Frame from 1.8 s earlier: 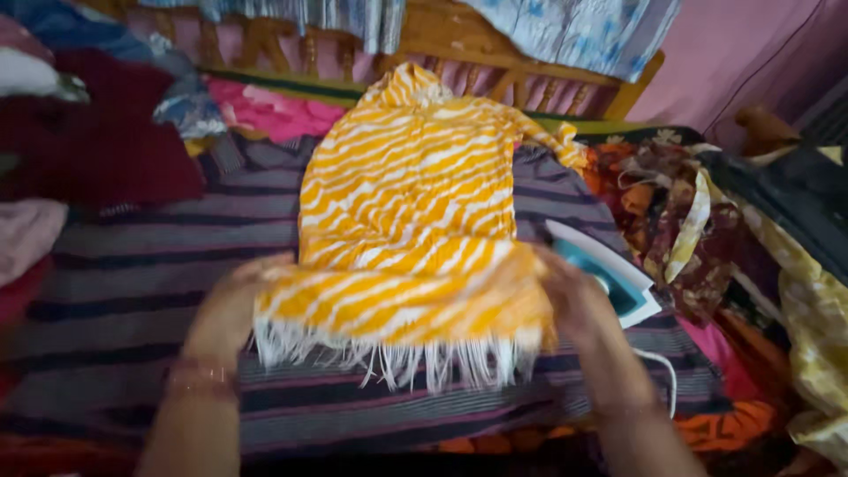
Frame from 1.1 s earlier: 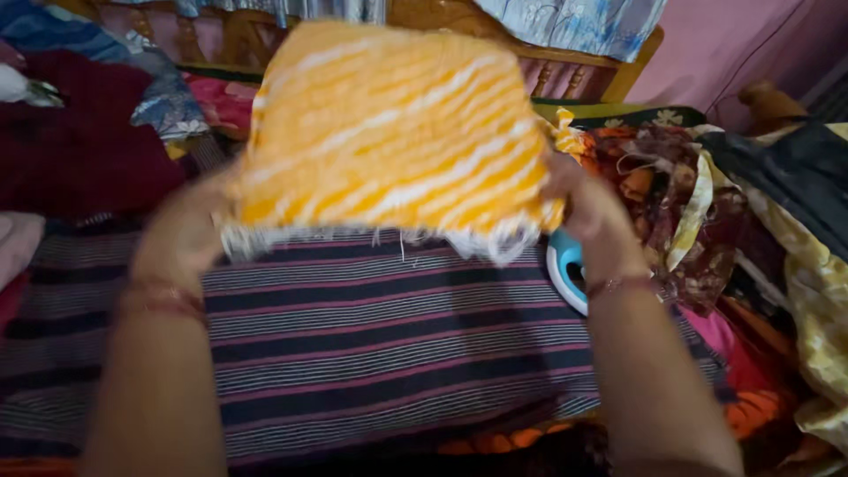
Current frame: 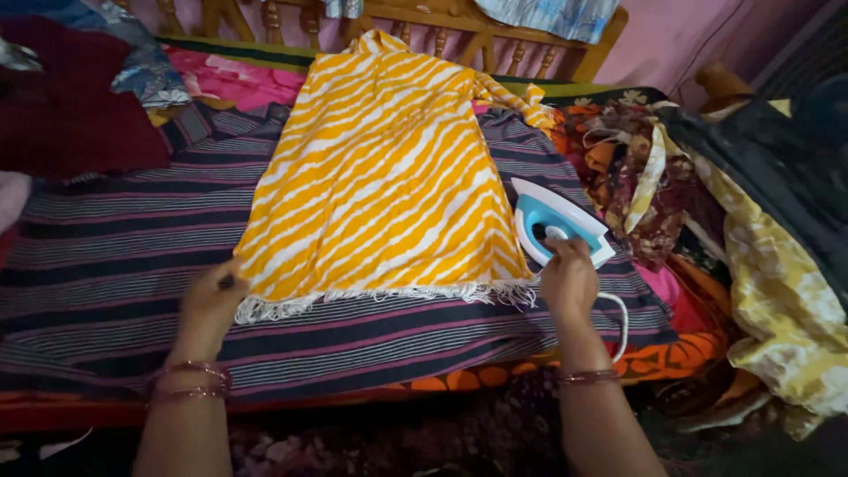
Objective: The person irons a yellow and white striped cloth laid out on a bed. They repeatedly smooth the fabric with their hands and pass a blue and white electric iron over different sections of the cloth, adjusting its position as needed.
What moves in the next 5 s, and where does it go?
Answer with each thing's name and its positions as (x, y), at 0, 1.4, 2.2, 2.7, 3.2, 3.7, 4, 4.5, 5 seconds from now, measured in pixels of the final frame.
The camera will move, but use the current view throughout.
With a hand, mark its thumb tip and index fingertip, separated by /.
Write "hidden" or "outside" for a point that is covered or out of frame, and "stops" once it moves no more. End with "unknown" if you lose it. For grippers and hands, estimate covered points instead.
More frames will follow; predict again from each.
yellow and white striped dress: (384, 179) (370, 172) (370, 172) (394, 175) (408, 172) (428, 170) (404, 175) (373, 166) (373, 171)
blue and white electric iron: (556, 225) (464, 199) (489, 231) (642, 258) (676, 273) (700, 284) (595, 242) (399, 249) (367, 254)
left hand: (249, 281)/(248, 261) (304, 252)/(294, 228) (308, 239)/(297, 214) (490, 277)/(484, 277) (487, 266)/(483, 265) (571, 301)/(561, 289) (391, 234)/(393, 234) (287, 266)/(283, 274) (267, 287)/(256, 271)
right hand: (555, 261)/(548, 243) (483, 179)/(477, 156) (505, 230)/(495, 190) (653, 252)/(647, 208) (690, 268)/(684, 227) (715, 277)/(709, 232) (616, 237)/(623, 199) (425, 236)/(423, 221) (389, 236)/(385, 220)

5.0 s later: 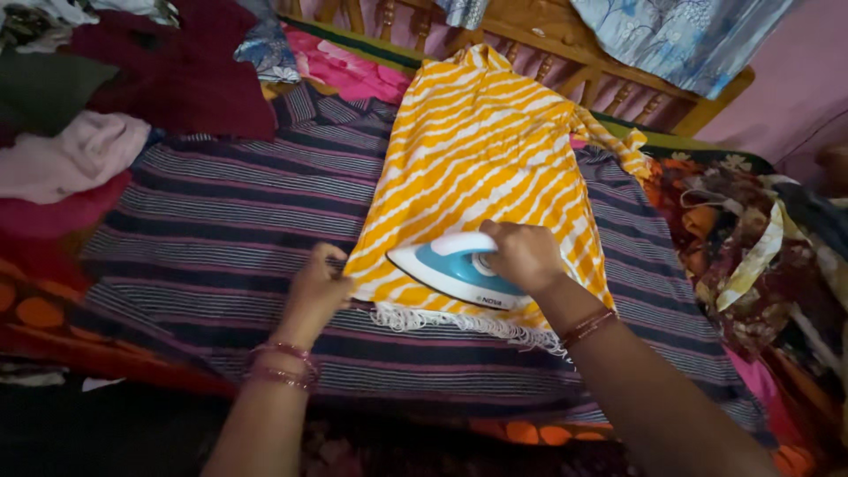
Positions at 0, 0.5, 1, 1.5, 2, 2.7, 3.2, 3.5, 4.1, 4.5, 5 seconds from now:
yellow and white striped dress: (480, 183) (489, 157) (480, 179) (480, 179) (480, 179) (480, 179) (488, 181) (486, 186) (511, 184) (526, 226) (510, 216)
blue and white electric iron: (464, 269) (450, 172) (486, 228) (532, 182) (473, 307) (643, 212) (648, 221) stops
left hand: (350, 279)/(341, 260) (347, 244)/(337, 237) (441, 244)/(425, 204) (413, 235)/(406, 209) (378, 222)/(377, 196) (381, 209)/(370, 183) (384, 201)/(387, 177) (390, 206)/(384, 182) (391, 205)/(398, 191) (352, 304)/(364, 295) (384, 214)/(385, 199)
right hand: (483, 252)/(482, 236) (465, 156)/(473, 142) (507, 218)/(510, 200) (550, 174)/(556, 155) (494, 296)/(492, 269) (660, 202)/(667, 182) (588, 247)/(595, 247) (578, 251)/(592, 258) (645, 268)/(640, 245) (665, 366)/(651, 340) (642, 250)/(640, 228)

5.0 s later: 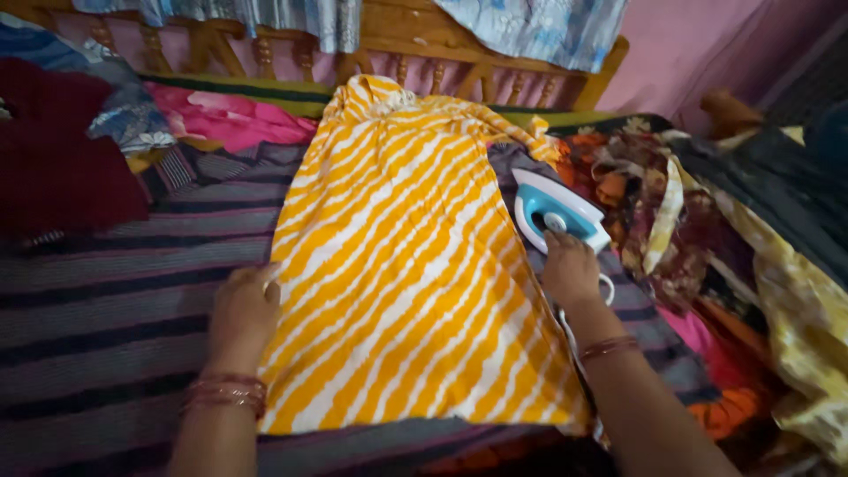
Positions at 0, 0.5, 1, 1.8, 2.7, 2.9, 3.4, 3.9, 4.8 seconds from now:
yellow and white striped dress: (404, 258) (393, 259) (393, 259) (393, 259) (393, 259) (393, 259) (393, 259) (387, 301) (395, 249)
blue and white electric iron: (556, 215) (567, 219) (414, 235) (528, 238) (525, 204) (528, 257) (442, 189) (370, 250) (385, 306)
left hand: (277, 283)/(278, 264) (289, 268)/(286, 238) (334, 294)/(324, 263) (322, 291)/(313, 261) (319, 273)/(312, 250) (317, 276)/(308, 253) (278, 272)/(278, 257) (265, 271)/(263, 262) (306, 283)/(303, 262)
right hand: (553, 253)/(546, 232) (570, 209)/(576, 182) (425, 232)/(411, 202) (539, 234)/(531, 197) (529, 199)/(526, 166) (545, 253)/(526, 218) (451, 182)/(437, 152) (393, 241)/(357, 210) (410, 306)/(373, 267)

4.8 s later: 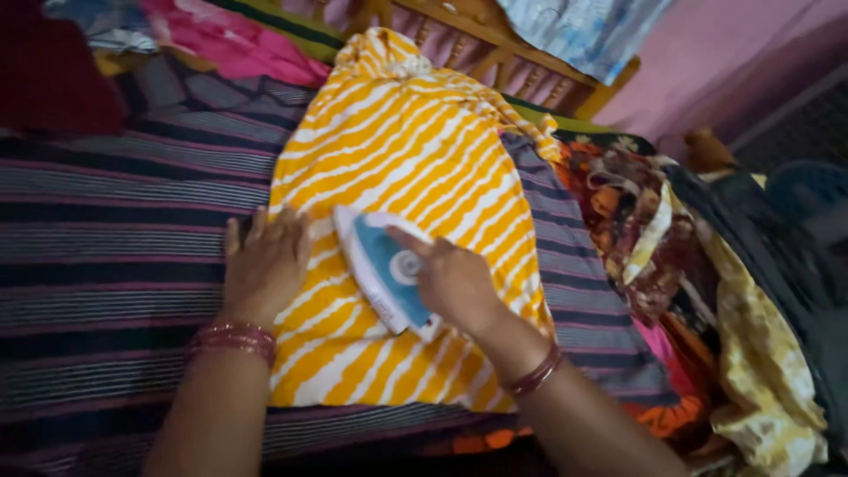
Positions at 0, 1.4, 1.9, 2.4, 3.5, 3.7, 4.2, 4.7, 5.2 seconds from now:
yellow and white striped dress: (417, 212) (427, 201) (459, 200) (479, 250) (440, 249) (413, 260) (407, 243) (434, 260) (417, 239)
blue and white electric iron: (391, 270) (595, 221) (595, 221) (595, 221) (551, 210) (447, 255) (444, 165) (345, 225) (451, 184)
left hand: (308, 234)/(303, 209) (314, 161)/(291, 155) (300, 112)/(277, 91) (275, 321)/(277, 301) (310, 226)/(308, 208) (300, 231)/(309, 221) (285, 222)/(286, 219) (283, 219)/(269, 198) (276, 227)/(285, 225)
right hand: (424, 273)/(390, 227) (509, 194)/(527, 195) (581, 189)/(596, 169) (574, 335)/(564, 320) (565, 215)/(580, 178) (457, 256)/(444, 209) (453, 158)/(445, 124) (361, 225)/(336, 185) (457, 177)/(454, 147)

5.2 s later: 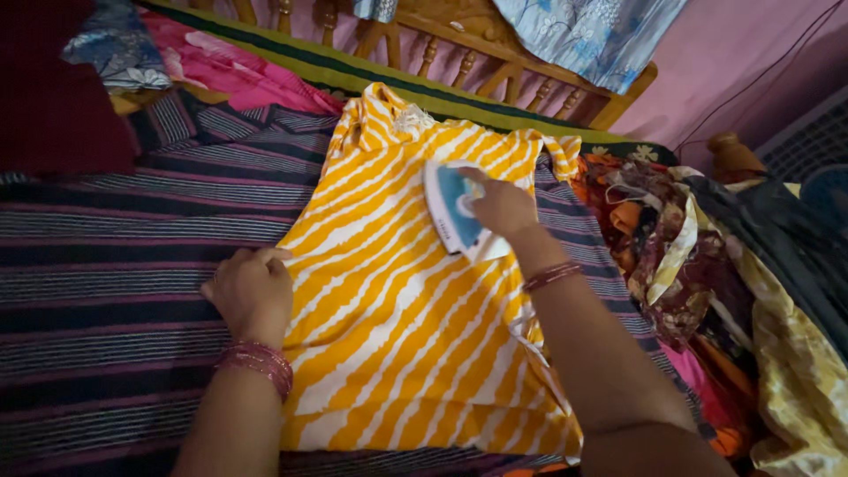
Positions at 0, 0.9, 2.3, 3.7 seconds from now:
yellow and white striped dress: (417, 285) (454, 267) stops
blue and white electric iron: (460, 209) (493, 302) (477, 314) (614, 228)
left hand: (275, 262)/(284, 259) (343, 273)/(335, 241) (289, 231)/(288, 207) (323, 247)/(326, 225)
right hand: (466, 203)/(462, 171) (519, 313)/(498, 274) (515, 321)/(484, 294) (577, 237)/(578, 224)

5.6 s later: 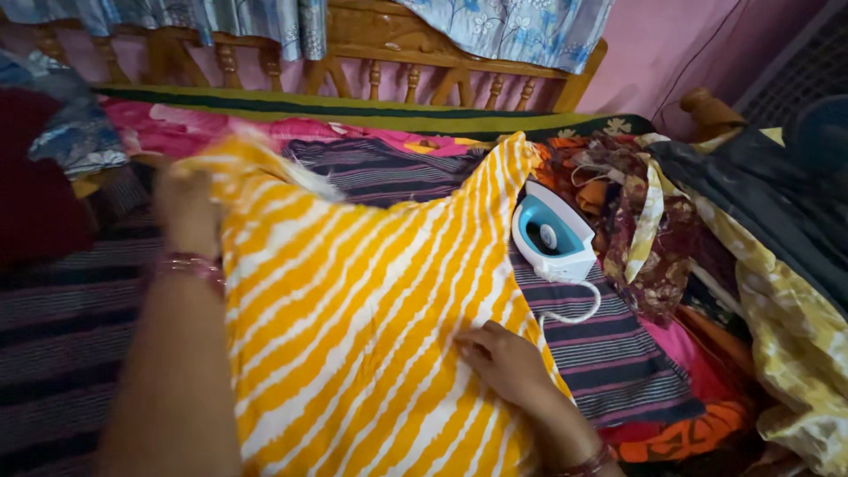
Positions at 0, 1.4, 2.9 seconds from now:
yellow and white striped dress: (378, 331) (331, 322) (308, 407)
blue and white electric iron: (550, 233) (367, 383) (220, 318)
left hand: (221, 198)/(213, 192) (221, 353)/(202, 321) (196, 403)/(181, 421)
right hand: (465, 350)/(459, 341) (384, 368)/(392, 328) (223, 290)/(243, 255)

